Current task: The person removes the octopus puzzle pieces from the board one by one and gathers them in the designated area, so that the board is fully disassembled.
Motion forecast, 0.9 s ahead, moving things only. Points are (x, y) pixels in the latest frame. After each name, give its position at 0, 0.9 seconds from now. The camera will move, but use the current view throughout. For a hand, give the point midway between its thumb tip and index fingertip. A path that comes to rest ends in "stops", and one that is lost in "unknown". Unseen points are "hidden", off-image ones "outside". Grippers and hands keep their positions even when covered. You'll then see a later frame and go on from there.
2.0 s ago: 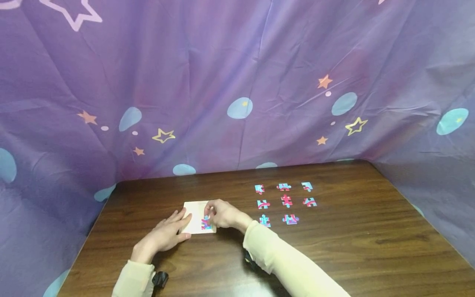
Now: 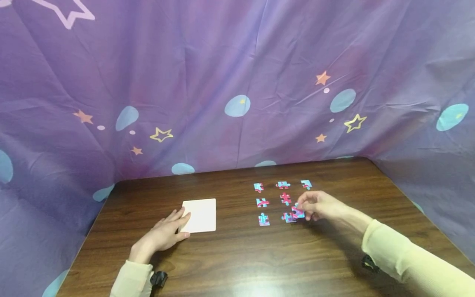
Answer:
blue and purple puzzle piece: (298, 212) (318, 214)
right hand: (302, 206) (322, 208)

